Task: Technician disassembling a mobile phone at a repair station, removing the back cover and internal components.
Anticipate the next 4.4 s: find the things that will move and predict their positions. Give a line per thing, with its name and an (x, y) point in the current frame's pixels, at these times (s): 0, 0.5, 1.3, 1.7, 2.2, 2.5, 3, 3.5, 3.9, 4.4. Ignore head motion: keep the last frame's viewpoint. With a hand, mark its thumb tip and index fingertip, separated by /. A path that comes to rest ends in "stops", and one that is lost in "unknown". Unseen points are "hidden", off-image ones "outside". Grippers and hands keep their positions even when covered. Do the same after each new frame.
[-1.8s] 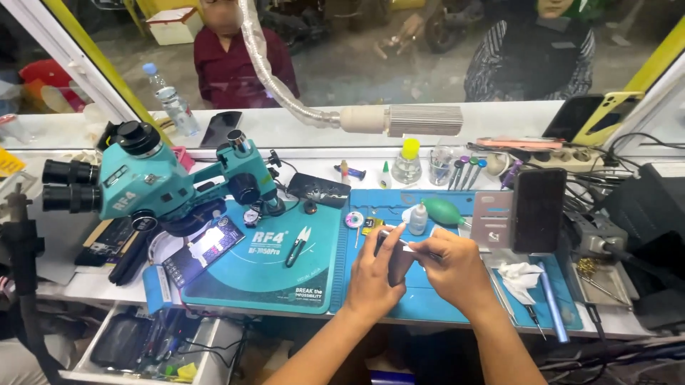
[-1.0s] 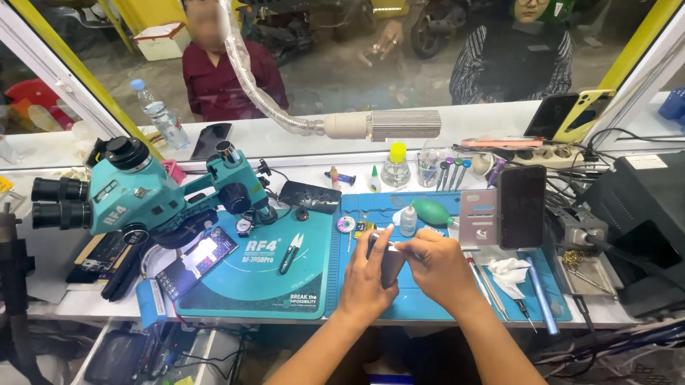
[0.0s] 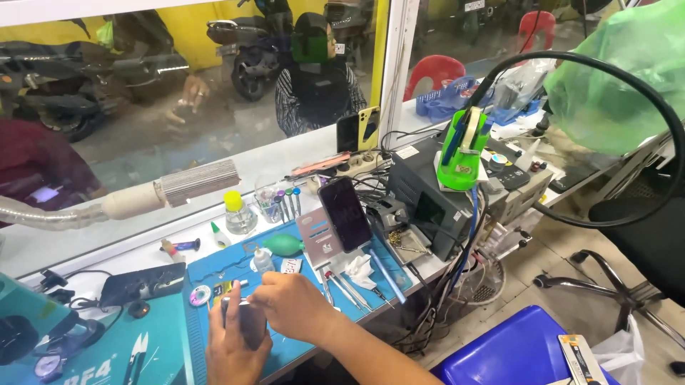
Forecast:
left hand: (266, 332)/(236, 285) (267, 334)/(236, 284) (267, 335)/(235, 288) (253, 317)/(200, 294) (267, 334)/(202, 296) (266, 330)/(205, 295) (269, 330)/(205, 294) stops
right hand: (257, 299)/(267, 309) (256, 298)/(268, 310) (253, 302)/(267, 314) (249, 311)/(243, 292) (248, 308)/(249, 313) (251, 307)/(254, 314) (252, 307)/(263, 312) (250, 310)/(264, 317) (248, 307)/(260, 313) (248, 310)/(253, 310)

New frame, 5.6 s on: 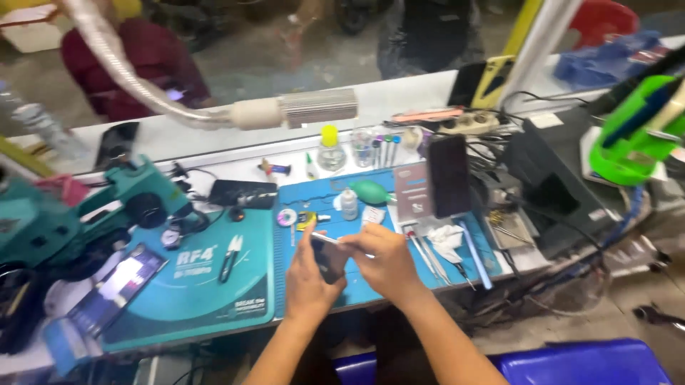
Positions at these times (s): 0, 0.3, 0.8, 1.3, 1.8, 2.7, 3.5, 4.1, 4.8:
smartphone body: (329, 258) (333, 257) (336, 261) (323, 258) (312, 262) (321, 258) (307, 269) (306, 277) (315, 285)
silver phone back cover: (329, 259) (333, 258) (336, 262) (323, 259) (322, 259) (321, 258) (307, 269) (306, 277) (315, 285)
thin plastic pry card: hidden (362, 247) (353, 253) hidden hidden (373, 262) (366, 253) (352, 249) (363, 245)
left hand: (342, 278)/(312, 222) (344, 279)/(315, 224) (347, 283)/(323, 229) (340, 276)/(303, 219) (327, 257)/(303, 241) (294, 255)/(324, 239) (288, 252)/(331, 251) (289, 256)/(336, 261) (308, 260)/(347, 276)
right hand: (343, 245)/(341, 243) (346, 255)/(346, 235) (354, 249)/(345, 248) (353, 244)/(355, 243) (341, 291)/(342, 265) (354, 271)/(362, 250) (353, 252)/(353, 252) (340, 244)/(342, 238) (349, 248)/(351, 247)

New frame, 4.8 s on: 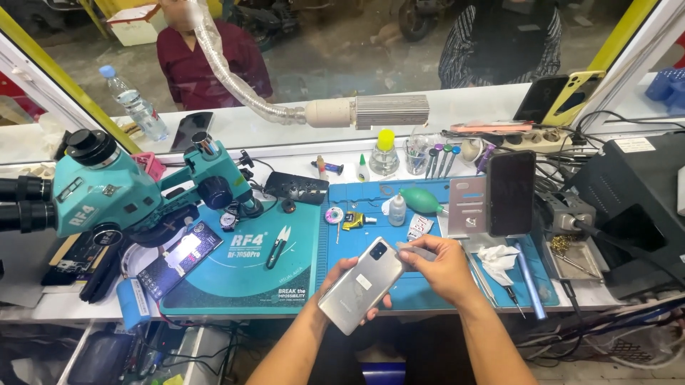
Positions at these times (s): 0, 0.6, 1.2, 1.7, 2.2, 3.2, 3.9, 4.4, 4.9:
smartphone body: (361, 286) (359, 274) (342, 264) (333, 266) (336, 264) (342, 264) (348, 258) (338, 257) (339, 260)
silver phone back cover: (361, 286) (359, 274) (342, 264) (333, 266) (336, 264) (342, 264) (348, 258) (338, 257) (339, 260)
thin plastic pry card: (415, 252) (417, 277) (396, 292) (385, 290) (387, 287) (394, 285) (399, 287) (389, 285) (390, 284)
left hand: (357, 260)/(393, 281) (372, 280)/(366, 234) (335, 257)/(356, 231) (319, 260)/(352, 241) (321, 258)/(355, 242) (320, 259)/(360, 234) (327, 244)/(377, 234) (304, 254)/(355, 246) (305, 258)/(355, 249)
right hand: (400, 254)/(402, 253) (406, 272)/(406, 273) (385, 278)/(389, 293) (379, 275)/(370, 281) (382, 273)/(373, 280) (387, 270)/(381, 281) (388, 272)/(382, 274) (383, 269)/(379, 286) (385, 268)/(384, 289)

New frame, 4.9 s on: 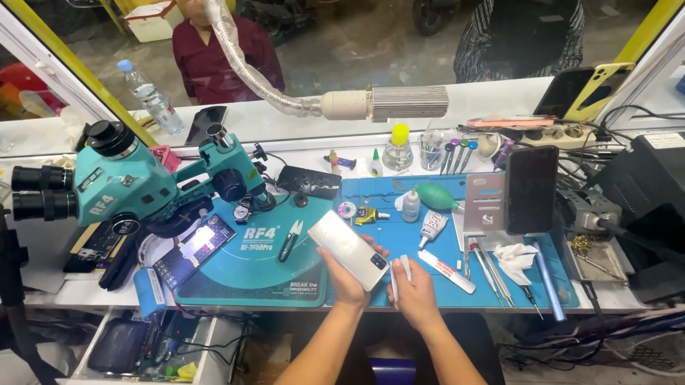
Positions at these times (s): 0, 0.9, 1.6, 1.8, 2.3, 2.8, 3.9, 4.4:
smartphone body: (349, 250) (354, 245) (364, 244) (366, 244) (368, 245) (360, 245) (343, 244) (388, 278)
silver phone back cover: (349, 250) (354, 245) (364, 244) (366, 244) (368, 245) (360, 245) (343, 244) hidden
thin plastic pry card: (400, 276) (399, 278) (399, 278) (399, 276) (402, 270) (394, 276) (412, 264) hidden
left hand: (316, 248)/(366, 240) (325, 231)/(365, 220) (339, 222)/(380, 219) (341, 223)/(383, 222) (344, 224)/(386, 225) (332, 227)/(374, 225) (303, 240)/(353, 226) (386, 256)/(392, 250)
right hand: (395, 260)/(394, 281) (391, 265)/(386, 281) (388, 265)/(384, 281) (389, 265)/(381, 278) (392, 260)/(380, 256) (389, 260)/(379, 272) (398, 264)/(406, 246) (406, 247)/(378, 254)

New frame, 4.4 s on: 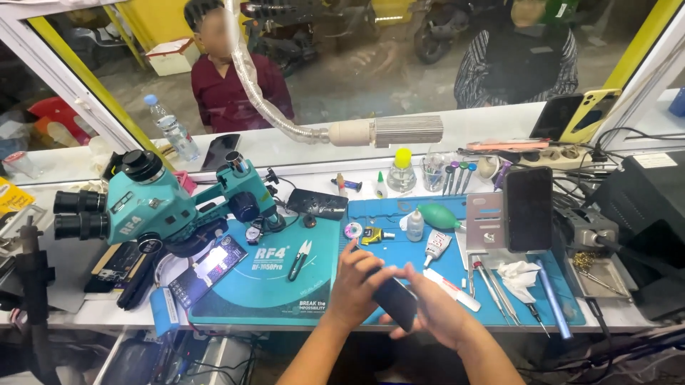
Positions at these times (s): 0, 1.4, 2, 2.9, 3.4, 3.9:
smartphone body: (391, 296) (377, 273) (383, 269) (368, 273) (356, 271) (317, 284)
silver phone back cover: hidden (376, 272) (383, 266) (396, 258) (420, 233) (357, 241)
left hand: (388, 275)/(394, 269) (383, 277)/(366, 238) (394, 279)/(371, 238) (367, 272)/(371, 255) (352, 267)/(354, 242) (308, 280)/(310, 254)
right hand: (407, 265)/(381, 274) (384, 268)/(389, 257) (383, 253)/(373, 252) (402, 249)/(408, 231) (436, 244)/(450, 209) (368, 244)/(391, 227)

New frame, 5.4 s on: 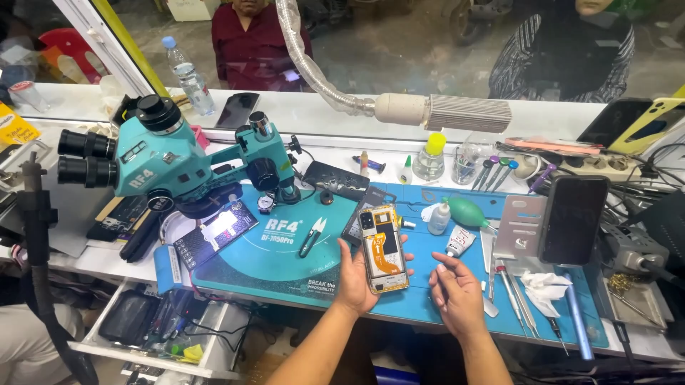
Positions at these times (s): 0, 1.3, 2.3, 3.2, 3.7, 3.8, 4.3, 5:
smartphone body: (383, 248) (382, 248) (377, 244) (391, 268) (405, 283) (406, 281) (401, 289) (412, 283)
silver screwdriver with red cap: (511, 296) (511, 296) (511, 296) (521, 273) (520, 279) (523, 281) (497, 257) (466, 282)
left hand: (339, 239)/(390, 225) (337, 239)/(386, 224) (333, 237)/(378, 218) (368, 263)/(392, 244) (387, 278)/(401, 266) (389, 276)/(400, 264) (390, 283)/(396, 276) (398, 281)/(411, 271)
right hand: (439, 267)/(432, 254) (438, 268)/(431, 255) (551, 272)/(549, 251) (509, 289)/(510, 276) (522, 299)/(527, 271) (517, 298)/(537, 261) (493, 279)/(502, 259) (465, 284)/(470, 270)

